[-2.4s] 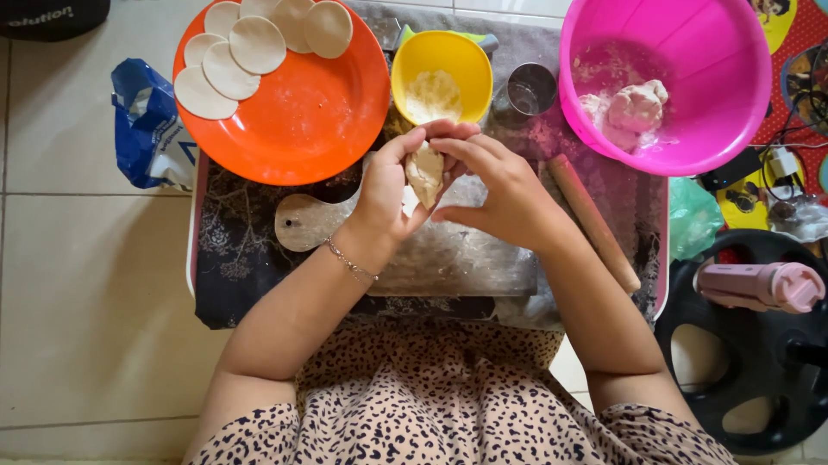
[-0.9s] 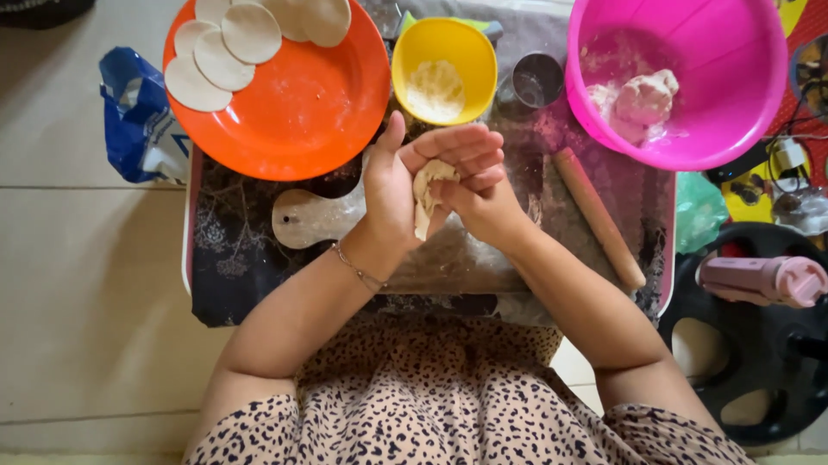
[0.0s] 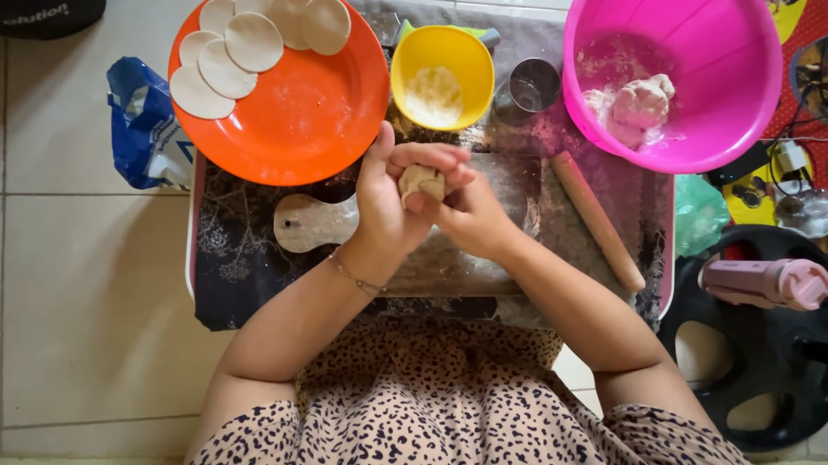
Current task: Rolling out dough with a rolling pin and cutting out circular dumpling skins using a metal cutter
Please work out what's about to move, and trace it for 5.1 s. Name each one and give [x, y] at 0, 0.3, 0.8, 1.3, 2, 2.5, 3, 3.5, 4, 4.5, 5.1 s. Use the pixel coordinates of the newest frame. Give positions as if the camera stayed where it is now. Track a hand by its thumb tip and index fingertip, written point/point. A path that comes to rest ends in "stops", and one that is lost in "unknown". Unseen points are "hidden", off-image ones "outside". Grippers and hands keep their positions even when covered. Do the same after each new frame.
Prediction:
small piece of dough: [422, 185] [422, 184] [423, 191] [423, 194] [426, 203] [421, 189] [421, 189] [408, 194] [421, 197] [427, 205] [420, 205]
left hand: [380, 128]/[446, 155] [387, 122]/[443, 178] [390, 116]/[457, 154] [388, 121]/[460, 156] [393, 125]/[486, 163] [376, 118]/[443, 121] [386, 120]/[458, 152] [364, 115]/[423, 126] [386, 125]/[467, 155] [387, 125]/[480, 145] [391, 126]/[471, 175]
right hand: [411, 197]/[407, 190] [406, 195]/[417, 197] [442, 173]/[433, 188] [423, 201]/[406, 173] [432, 192]/[426, 216] [417, 192]/[426, 210] [423, 198]/[417, 199] [430, 229]/[412, 216] [425, 212]/[426, 209] [420, 212]/[432, 217] [431, 189]/[431, 204]

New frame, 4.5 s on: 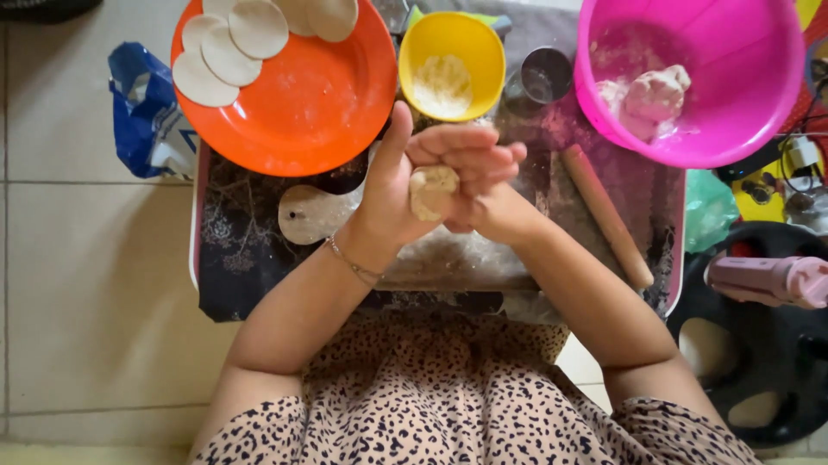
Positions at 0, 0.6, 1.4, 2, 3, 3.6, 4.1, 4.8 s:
small piece of dough: [433, 192] [426, 193] [433, 169] [523, 129] [498, 158] hidden hidden [549, 132]
left hand: [393, 108]/[490, 130] [397, 109]/[480, 162] [379, 89]/[452, 69] [355, 93]/[410, 91] [399, 123]/[435, 128] [396, 115]/[434, 126] [393, 105]/[432, 120] [388, 100]/[430, 118]
right hand: [426, 200]/[438, 205] [437, 177]/[437, 192] [423, 189]/[437, 140] [503, 125]/[500, 128] [496, 130]/[483, 130] [522, 117]/[508, 121] [590, 79]/[555, 145] [585, 71]/[522, 99]

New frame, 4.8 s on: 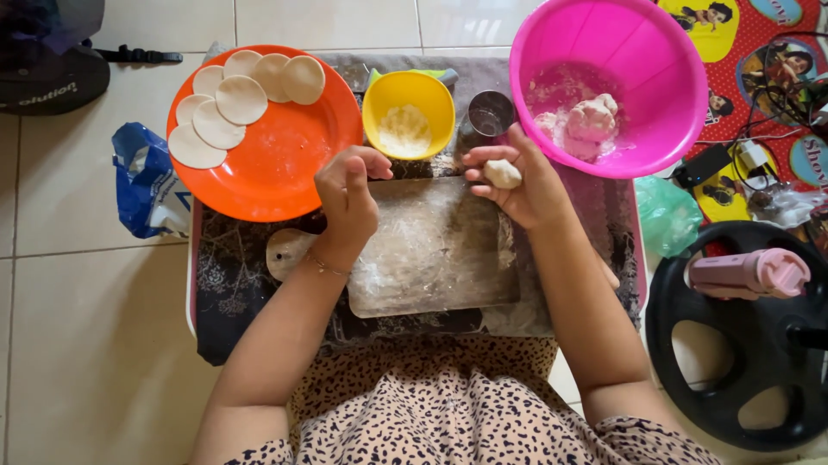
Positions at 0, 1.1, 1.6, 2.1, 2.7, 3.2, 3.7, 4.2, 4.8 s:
small piece of dough: [502, 174] [490, 168] [493, 171] [495, 174] [502, 189] [488, 190] [491, 208] [495, 227] hidden
left hand: [350, 158]/[390, 170] [354, 161]/[389, 173] [347, 153]/[387, 169] [341, 148]/[384, 164] [343, 152]/[385, 169] [341, 153]/[381, 170] [297, 188]/[343, 191] [338, 224]/[373, 239] [347, 236]/[377, 249]
right hand: [521, 122]/[474, 150] [494, 143]/[468, 146] [481, 157]/[474, 159] [511, 132]/[484, 178] [505, 137]/[492, 179] [486, 159]/[477, 168] [579, 182]/[550, 230] [498, 216]/[488, 202] [477, 225]/[473, 254]

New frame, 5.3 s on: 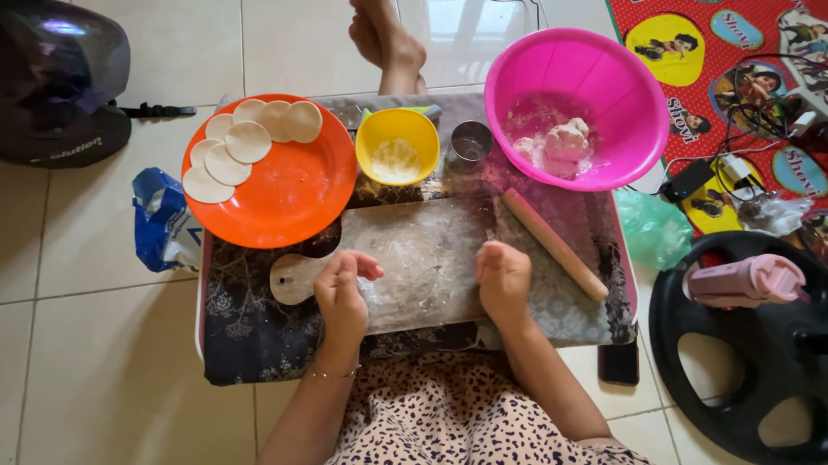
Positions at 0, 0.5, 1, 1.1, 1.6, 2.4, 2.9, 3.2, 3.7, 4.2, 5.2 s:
small piece of dough: hidden [488, 247] [518, 250] [524, 251] [552, 254] [547, 256] [558, 254] [546, 248] [536, 234] [530, 240] [497, 215]
left hand: [348, 255]/[376, 267] [343, 254]/[372, 268] [323, 295]/[326, 261] [324, 298]/[325, 257] [334, 293]/[339, 248] [332, 305]/[337, 256] [343, 298]/[350, 252] [343, 300]/[348, 257] [334, 295]/[337, 253] [336, 293]/[341, 248] [428, 219]/[426, 213]
right hand: [499, 245]/[477, 280] [492, 220]/[479, 230] [601, 209]/[573, 250] [599, 211]/[572, 248] [571, 218]/[550, 251] [560, 219]/[540, 248] [579, 219]/[558, 249] [556, 219]/[539, 233] [537, 213]/[525, 213] [528, 217]/[517, 219] [476, 192]/[472, 236]

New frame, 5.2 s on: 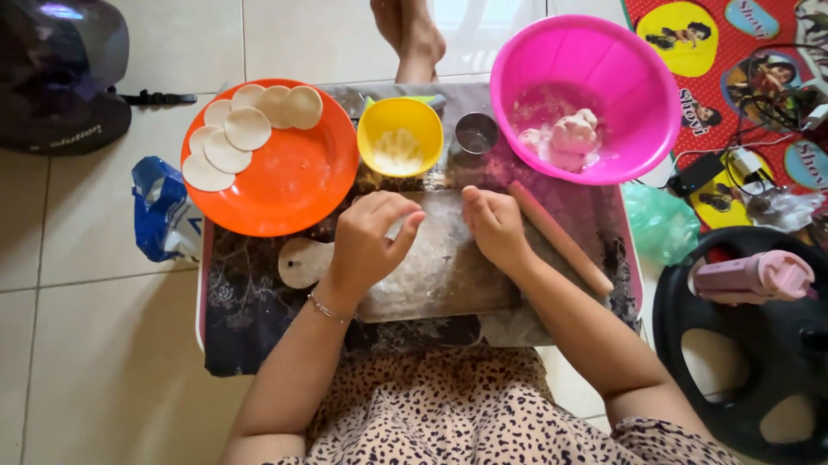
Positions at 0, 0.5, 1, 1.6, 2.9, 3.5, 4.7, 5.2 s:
small piece of dough: [495, 209] [478, 196] hidden hidden [475, 212] stops
yellow flour bowl: [400, 136] [400, 136] [408, 148] [401, 140] [403, 150] [396, 148] [382, 154] [382, 154]
left hand: [424, 214]/[421, 208] [377, 190]/[378, 191] [387, 195]/[385, 184] [362, 150]/[364, 143] [371, 166]/[366, 149] [366, 160]/[360, 148] [216, 207]/[224, 201] [220, 203]/[231, 200]
right hand: [473, 185]/[469, 231] [459, 201]/[462, 176] [469, 195]/[462, 197] [476, 189]/[468, 198] [411, 172]/[393, 150] [399, 167]/[393, 165] [423, 242]/[414, 246] [477, 250]/[471, 246]

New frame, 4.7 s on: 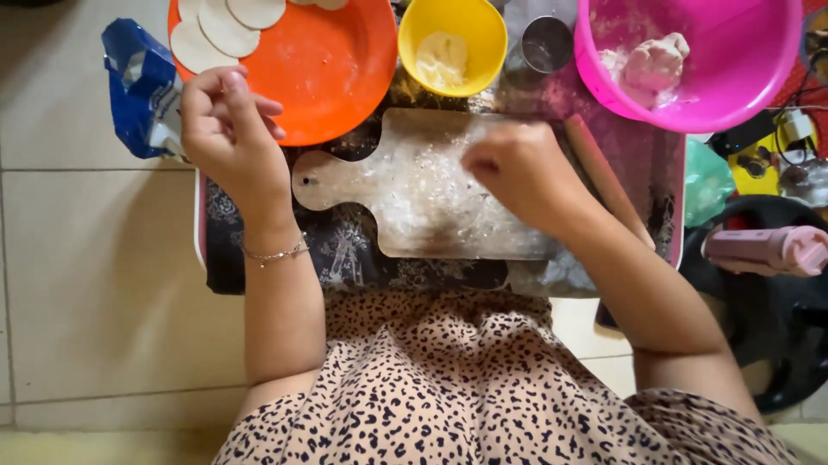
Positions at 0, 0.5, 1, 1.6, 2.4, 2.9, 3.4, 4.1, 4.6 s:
wooden rolling pin: [609, 183] [609, 183] [609, 183] [609, 183] [579, 186] [487, 190] [497, 199] [520, 213] [491, 239]
left hand: [232, 79]/[241, 72] [236, 74]/[249, 72] [243, 74]/[256, 73] [247, 67]/[256, 71] [323, 114]/[330, 106] [295, 124]/[308, 116] [303, 121]/[317, 115] [297, 116]/[314, 112] [296, 111]/[313, 107]
right hand: [477, 164]/[465, 168] [535, 183]/[528, 178] [474, 55]/[471, 40] [497, 179]/[484, 166] [562, 173]/[559, 151] [473, 192]/[463, 174] [479, 200]/[468, 183] [510, 218]/[500, 203] [474, 245]/[459, 232]

